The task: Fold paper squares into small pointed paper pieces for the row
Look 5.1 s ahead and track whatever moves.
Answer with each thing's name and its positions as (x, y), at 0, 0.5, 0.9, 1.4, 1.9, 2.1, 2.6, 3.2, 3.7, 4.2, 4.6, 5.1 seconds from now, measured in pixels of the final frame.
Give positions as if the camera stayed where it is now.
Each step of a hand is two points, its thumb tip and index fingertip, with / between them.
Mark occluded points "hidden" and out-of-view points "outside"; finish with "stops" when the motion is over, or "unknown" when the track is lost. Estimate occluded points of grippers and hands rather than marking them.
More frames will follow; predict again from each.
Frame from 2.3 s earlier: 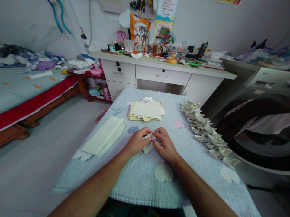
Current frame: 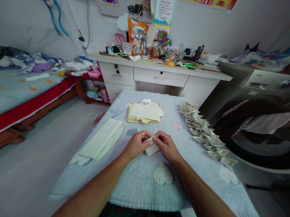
small folded paper piece: (151, 146) (154, 144) (155, 143) (148, 145) (152, 133) (151, 135) (152, 145) stops
left hand: (154, 141)/(152, 140) (153, 140)/(150, 142) (150, 137)/(148, 139) (149, 134)/(148, 137) (151, 136)/(147, 126) (151, 139)/(149, 127) (150, 144)/(153, 132) (150, 145)/(151, 138) (149, 146)/(153, 138) (153, 150)/(153, 139) stops
right hand: (153, 138)/(156, 142) (156, 136)/(158, 139) (159, 136)/(161, 139) (154, 145)/(156, 147) (159, 135)/(160, 139) (159, 138)/(160, 141) (156, 143)/(155, 143) (155, 144)/(150, 138) (161, 144)/(154, 143) (159, 152)/(155, 143) (159, 158)/(157, 143) (157, 150)/(156, 149)

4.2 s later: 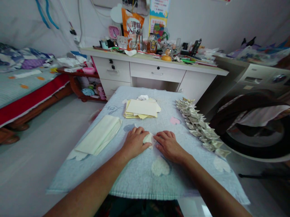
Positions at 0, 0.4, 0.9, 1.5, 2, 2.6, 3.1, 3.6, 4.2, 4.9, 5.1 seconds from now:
left hand: (150, 144)/(150, 134) (150, 145)/(150, 134) (150, 144)/(150, 134) (142, 137)/(149, 131) (146, 137)/(150, 135) (145, 141)/(151, 137) (148, 146)/(149, 140) (148, 143)/(149, 142) (147, 140)/(150, 141) (146, 143)/(146, 143) (145, 142)/(146, 142)
right hand: (156, 146)/(152, 138) (156, 151)/(154, 138) (154, 145)/(153, 143) (153, 146)/(152, 144) (154, 147)/(152, 144) (152, 149)/(150, 143) (152, 146)/(150, 144) (151, 143)/(151, 142) (155, 141)/(151, 140) (154, 143)/(152, 143) (154, 142)/(152, 142)

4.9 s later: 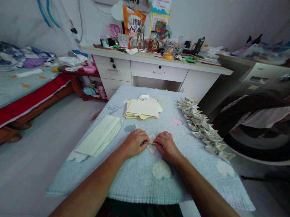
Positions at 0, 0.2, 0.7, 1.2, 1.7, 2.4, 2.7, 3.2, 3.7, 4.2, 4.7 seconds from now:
left hand: (147, 144)/(148, 144) (146, 143)/(147, 144) (146, 142)/(146, 142) (146, 142)/(145, 142) (145, 140)/(144, 143) (144, 140)/(144, 143) (145, 141)/(144, 143) (145, 141)/(144, 142) (144, 140)/(144, 142) (143, 139)/(143, 142) (146, 138)/(148, 137)
right hand: (155, 144)/(153, 145) (155, 144)/(153, 143) (154, 142)/(155, 144) (152, 142)/(155, 144) (154, 142)/(156, 143) (158, 146)/(160, 146) (154, 145)/(157, 139) (152, 140)/(155, 141) stops

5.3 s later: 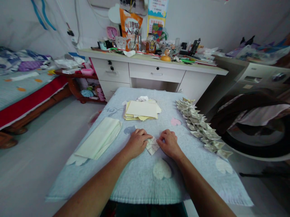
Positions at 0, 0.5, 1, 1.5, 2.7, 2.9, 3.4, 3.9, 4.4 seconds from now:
small folded paper piece: (152, 145) (153, 146) (153, 147) (150, 146) (151, 146) (152, 146) (151, 145) (152, 136) (156, 134)
left hand: (147, 141)/(153, 138) (150, 142)/(153, 138) (150, 142)/(153, 138) (145, 142)/(151, 133) (147, 142)/(153, 138) (148, 142)/(153, 138) (148, 142)/(151, 134) (149, 134)/(147, 133) (154, 137)/(152, 135)
right hand: (158, 140)/(159, 143) (159, 142)/(161, 143) (157, 140)/(156, 139) (151, 141)/(152, 142) (156, 143)/(160, 137) (161, 144)/(163, 137) (153, 144)/(156, 139) (155, 140)/(158, 131) (155, 137)/(157, 137)

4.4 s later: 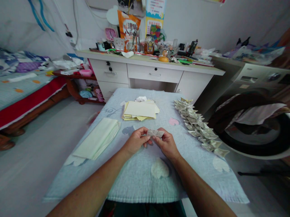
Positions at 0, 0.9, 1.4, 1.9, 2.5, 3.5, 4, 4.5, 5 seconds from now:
small folded paper piece: (154, 133) (151, 140) (150, 139) (150, 138) (150, 138) (150, 139) (152, 138) (151, 138) (149, 139)
left hand: (152, 137)/(150, 134) (145, 144)/(148, 144) (146, 144)/(144, 145) (146, 140)/(145, 142) (146, 140)/(143, 142) (145, 140)/(151, 136) (148, 140)/(153, 138) stops
right hand: (153, 137)/(155, 137) (157, 144)/(153, 143) (157, 143)/(155, 143) (155, 139)/(155, 141) (155, 138)/(157, 141) (155, 138)/(157, 141) (157, 138)/(159, 140) (155, 138)/(155, 138) (152, 139)/(152, 140)

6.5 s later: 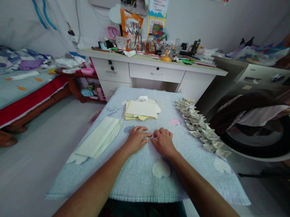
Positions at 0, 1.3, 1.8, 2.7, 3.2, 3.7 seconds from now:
small folded paper piece: (150, 138) (153, 139) (148, 137) (151, 132) stops
left hand: (148, 140)/(152, 136) (149, 141)/(152, 136) (150, 141)/(152, 134) (151, 137)/(153, 128) stops
right hand: (151, 139)/(154, 137) (159, 141)/(159, 133) (153, 140)/(152, 137) (150, 139)/(151, 136) stops

